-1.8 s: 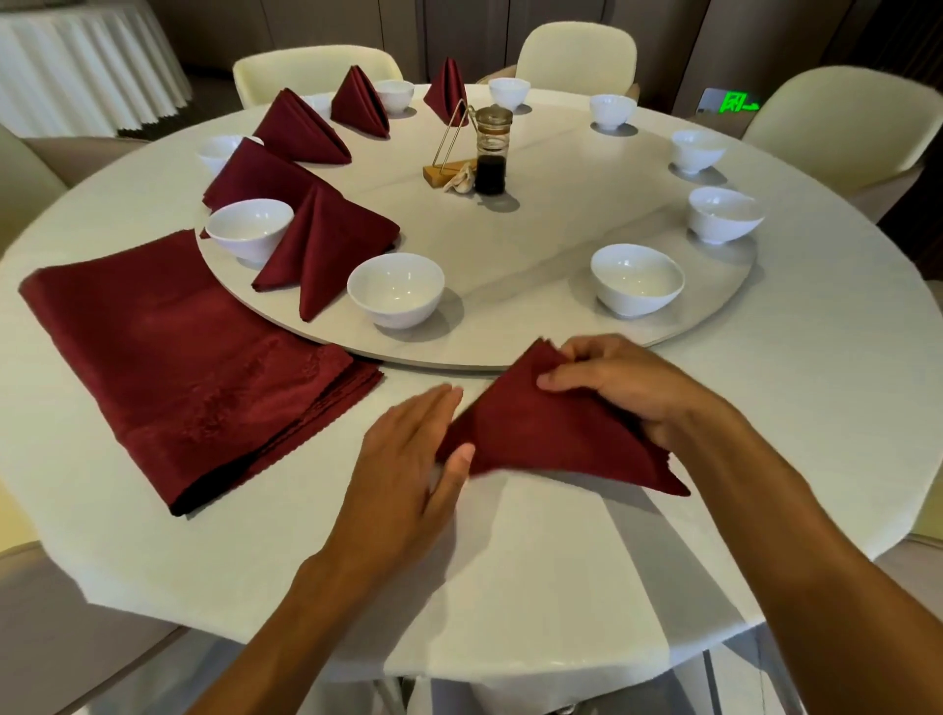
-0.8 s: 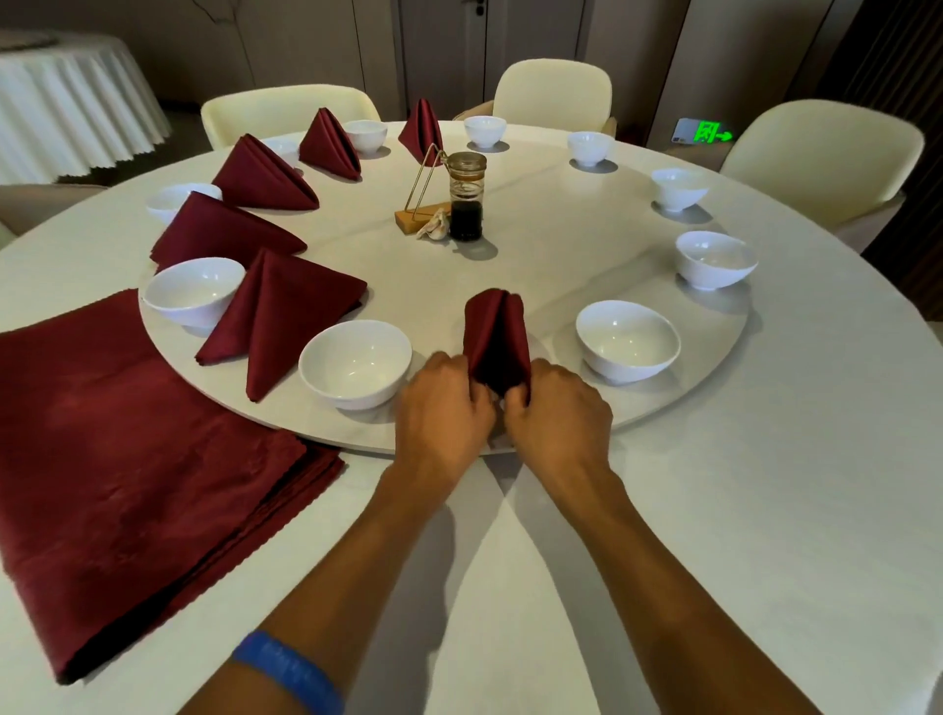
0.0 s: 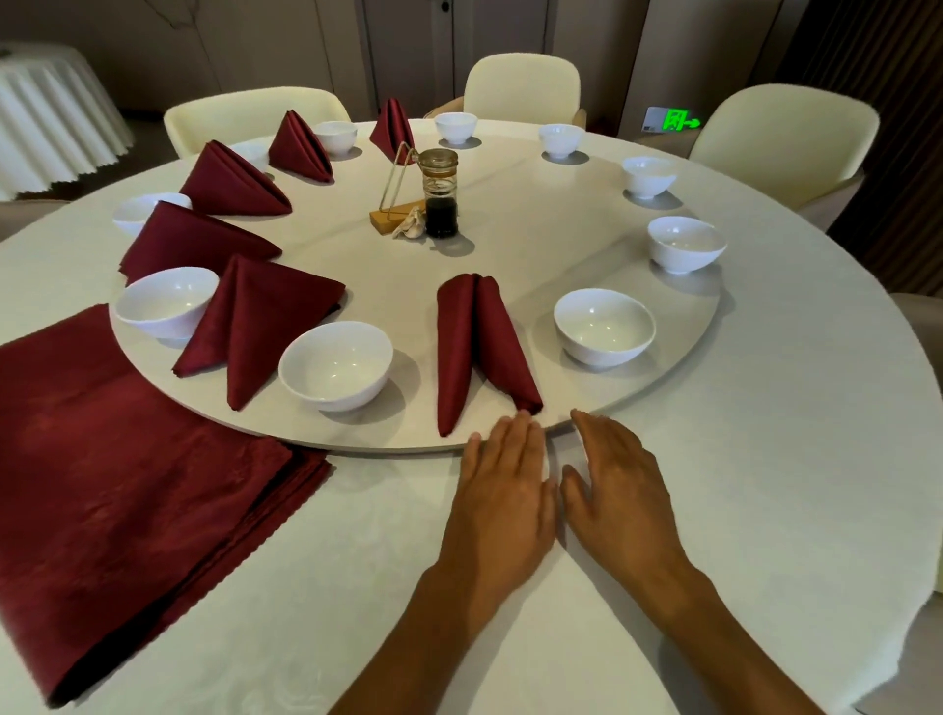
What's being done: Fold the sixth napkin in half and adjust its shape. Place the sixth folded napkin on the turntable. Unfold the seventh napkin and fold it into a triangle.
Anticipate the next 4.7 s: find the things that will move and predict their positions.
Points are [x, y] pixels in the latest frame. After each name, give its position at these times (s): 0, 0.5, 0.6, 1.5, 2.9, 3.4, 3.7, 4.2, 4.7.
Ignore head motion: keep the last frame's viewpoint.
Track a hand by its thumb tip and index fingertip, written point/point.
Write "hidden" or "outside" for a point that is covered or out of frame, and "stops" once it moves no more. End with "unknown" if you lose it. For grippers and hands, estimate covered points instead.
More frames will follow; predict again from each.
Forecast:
red cloth napkin: hidden hidden hidden hidden outside outside outside [356, 714] [465, 676]
stack of red napkins: [118, 486] [118, 486] [118, 486] [99, 526] [212, 591] [141, 521] [63, 515] outside outside
left hand: [546, 470]/[530, 438] [455, 497]/[431, 444] [417, 505]/[388, 446] [231, 610]/[235, 623] [366, 702]/[382, 607] [167, 604]/[176, 576] [220, 641]/[237, 572] [159, 649]/[161, 591] [443, 611]/[416, 544]
right hand: [551, 469]/[575, 436] [648, 406]/[658, 372] [644, 393]/[653, 364] [361, 668]/[366, 537] [519, 474]/[537, 421] [474, 628]/[492, 529] [468, 555]/[487, 487] [479, 579]/[484, 494] [572, 464]/[581, 416]

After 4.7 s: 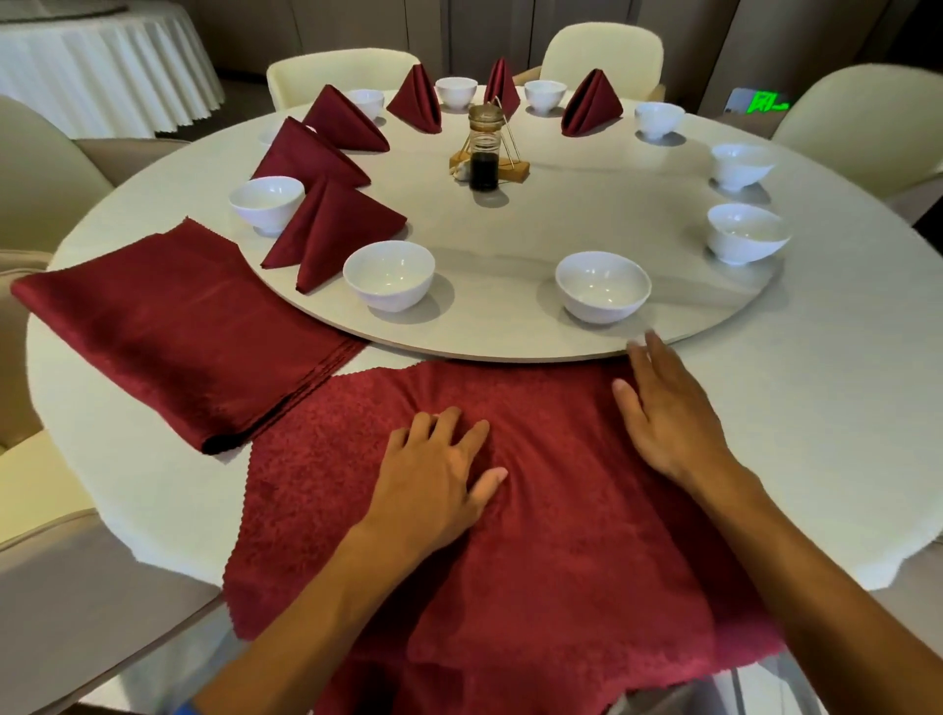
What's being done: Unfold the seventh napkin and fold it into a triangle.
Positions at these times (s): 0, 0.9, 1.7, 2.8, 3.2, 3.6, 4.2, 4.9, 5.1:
red cloth napkin: [508, 531] [505, 517] [512, 437] [523, 486] [528, 442] [530, 442] [522, 432] stops
left hand: [499, 471]/[476, 430] [454, 410]/[443, 400] [462, 413]/[460, 374] [377, 526]/[389, 494] [430, 532]/[447, 491] [471, 459]/[464, 437] [433, 365]/[430, 350] [422, 356]/[429, 340] [424, 357]/[424, 342]
right hand: [617, 379]/[630, 345] [610, 413]/[623, 404] [571, 342]/[568, 312] [669, 526]/[652, 535] [612, 512]/[598, 454] [570, 434]/[572, 387] [533, 350]/[544, 315] [531, 341]/[540, 309] [535, 341]/[546, 304]

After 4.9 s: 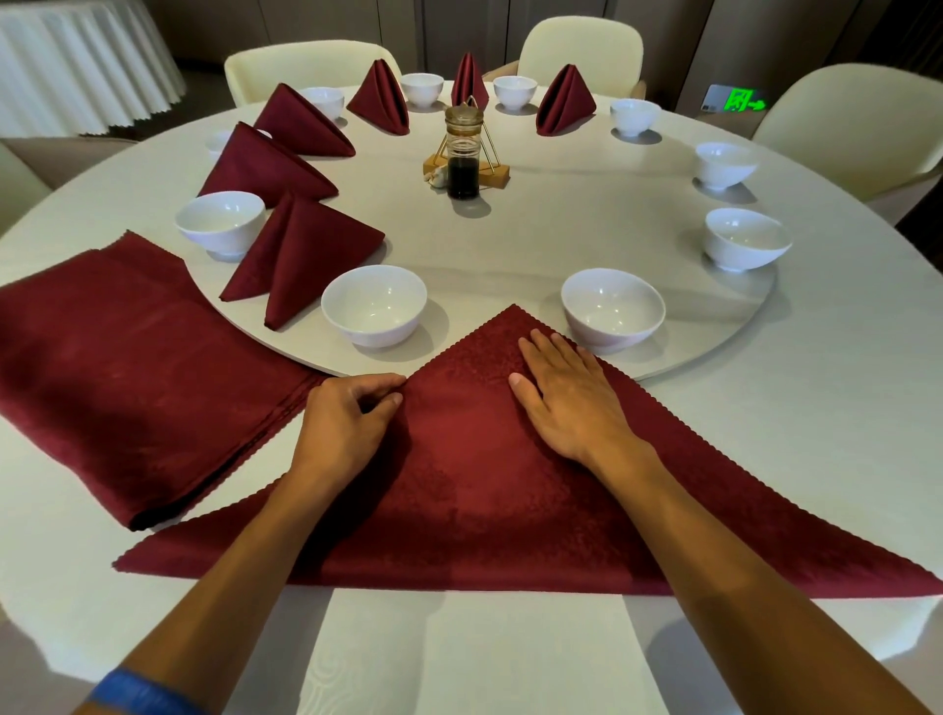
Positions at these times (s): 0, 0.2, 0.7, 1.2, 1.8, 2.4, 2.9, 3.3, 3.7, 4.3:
red cloth napkin: [504, 472] [503, 474] [491, 474] [493, 468] [495, 470] [501, 469] [502, 462] [501, 475] [505, 473] [522, 489]
left hand: [395, 394]/[403, 375] [397, 397]/[396, 378] [379, 400]/[389, 385] [381, 402]/[389, 389] [522, 583]/[521, 524] [526, 582]/[521, 519] [525, 580]/[520, 515] [200, 611]/[201, 531] [154, 584]/[182, 544] [372, 301]/[376, 299]
right hand: [516, 374]/[525, 335] [522, 377]/[532, 333] [550, 438]/[559, 384] [536, 413]/[546, 363] [545, 566]/[543, 502] [655, 581]/[649, 488] [552, 549]/[563, 498] [542, 558]/[559, 500] [539, 565]/[554, 496] [489, 580]/[485, 545]

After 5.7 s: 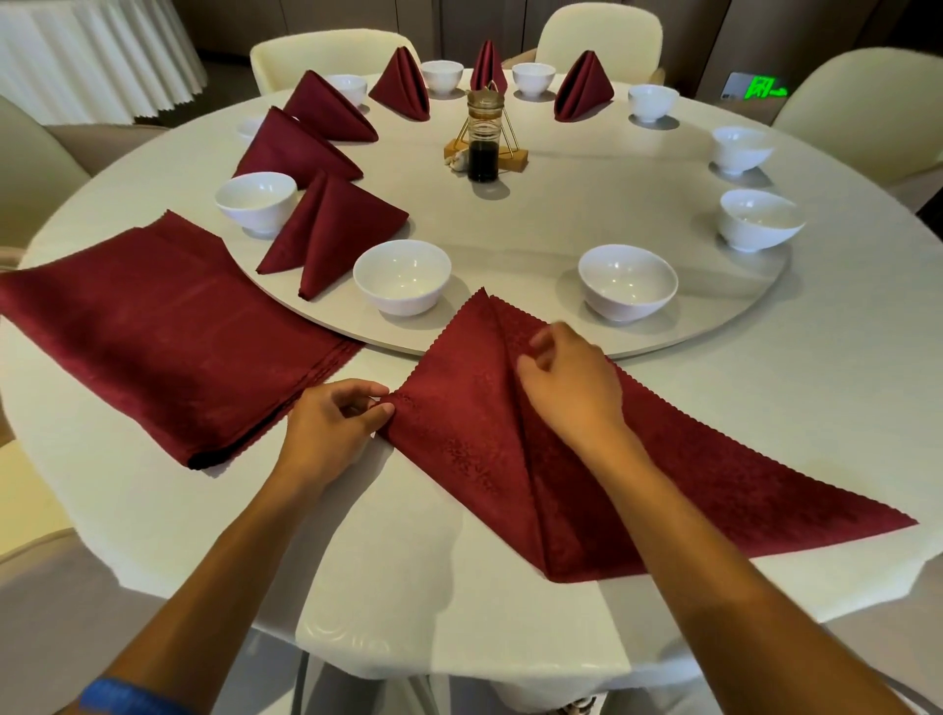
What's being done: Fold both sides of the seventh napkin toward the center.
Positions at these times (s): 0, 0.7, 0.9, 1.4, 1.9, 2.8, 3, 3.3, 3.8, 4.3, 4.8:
red cloth napkin: [553, 457] [541, 448] [557, 434] [566, 442] [558, 441] [559, 444] [552, 440] [554, 434] [519, 418] [509, 415] [529, 415]
left hand: [391, 405]/[392, 393] [390, 400]/[392, 391] [390, 400]/[394, 395] [392, 401]/[386, 394] [460, 542]/[454, 475] [547, 553]/[519, 480] [561, 565]/[519, 483] [562, 569]/[522, 480] [565, 583]/[557, 482] [552, 570]/[548, 514] [537, 565]/[538, 521]
right hand: [520, 351]/[526, 342] [498, 346]/[496, 332] [478, 546]/[500, 497] [496, 595]/[529, 525] [513, 584]/[529, 520] [741, 561]/[708, 509] [850, 523]/[818, 494] [816, 397]/[813, 384] [528, 309]/[521, 292] [548, 326]/[539, 303] [592, 507]/[584, 445]

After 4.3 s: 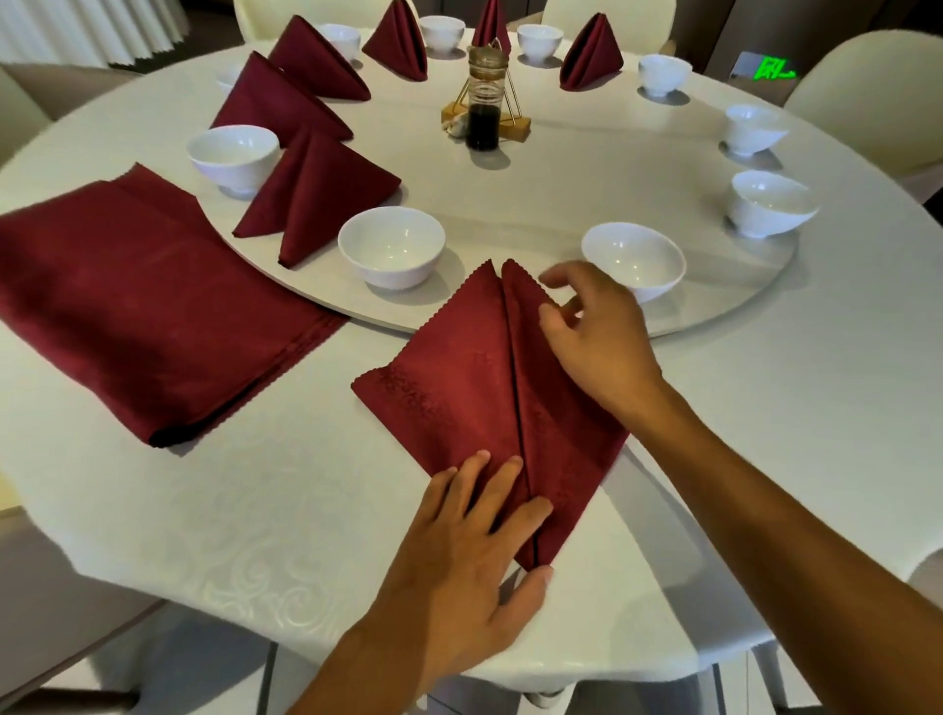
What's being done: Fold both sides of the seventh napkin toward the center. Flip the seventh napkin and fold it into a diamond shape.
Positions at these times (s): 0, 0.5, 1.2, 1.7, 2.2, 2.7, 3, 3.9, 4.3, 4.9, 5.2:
red cloth napkin: [501, 401] [522, 402] [518, 403] [524, 406] [524, 412] [521, 411] [528, 401] [535, 538] [536, 550] [536, 559] [528, 550]
left hand: [540, 566]/[538, 507] [524, 560]/[527, 514] [529, 564]/[533, 514] [533, 564]/[535, 489] [403, 463]/[395, 374] [465, 504]/[502, 453] [511, 503]/[562, 465] [512, 409]/[515, 402] [439, 468]/[463, 427] [506, 452]/[506, 392] [382, 522]/[391, 457]
right hand: [547, 306]/[538, 281] [585, 502]/[579, 435] [635, 452]/[637, 400] [560, 537]/[544, 487] [514, 599]/[511, 524] [601, 510]/[569, 460] [624, 486]/[581, 439] [629, 463]/[603, 453] [648, 481]/[633, 459] [532, 425]/[530, 373] [530, 423]/[532, 373]

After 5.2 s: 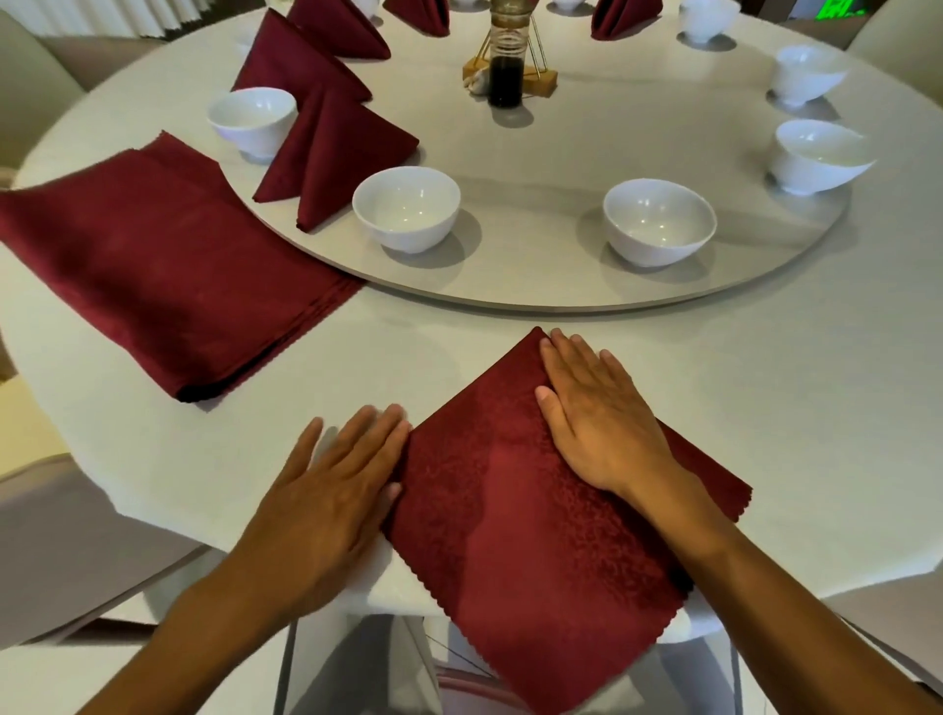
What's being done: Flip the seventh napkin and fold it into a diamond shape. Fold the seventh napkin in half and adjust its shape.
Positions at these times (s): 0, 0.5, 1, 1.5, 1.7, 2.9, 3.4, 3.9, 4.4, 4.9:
red cloth napkin: [538, 509] [549, 511] [550, 515] [543, 508] [558, 429] [565, 490] [570, 449] [562, 442] [581, 440] [571, 449]
left hand: [394, 476]/[404, 415] [549, 440]/[550, 381] [546, 424]/[550, 369] [478, 393]/[483, 384] [488, 329]/[493, 324] [471, 524]/[489, 498] [452, 437]/[481, 402] [389, 414]/[400, 404] [559, 443]/[571, 397] [578, 463]/[570, 397]
right hand: [543, 386]/[548, 337] [564, 390]/[557, 324] [698, 467]/[692, 405] [591, 384]/[592, 377] [610, 326]/[611, 324] [631, 561]/[597, 519] [576, 521]/[568, 443] [565, 518]/[562, 463] [560, 518]/[563, 473] [625, 469]/[616, 403]

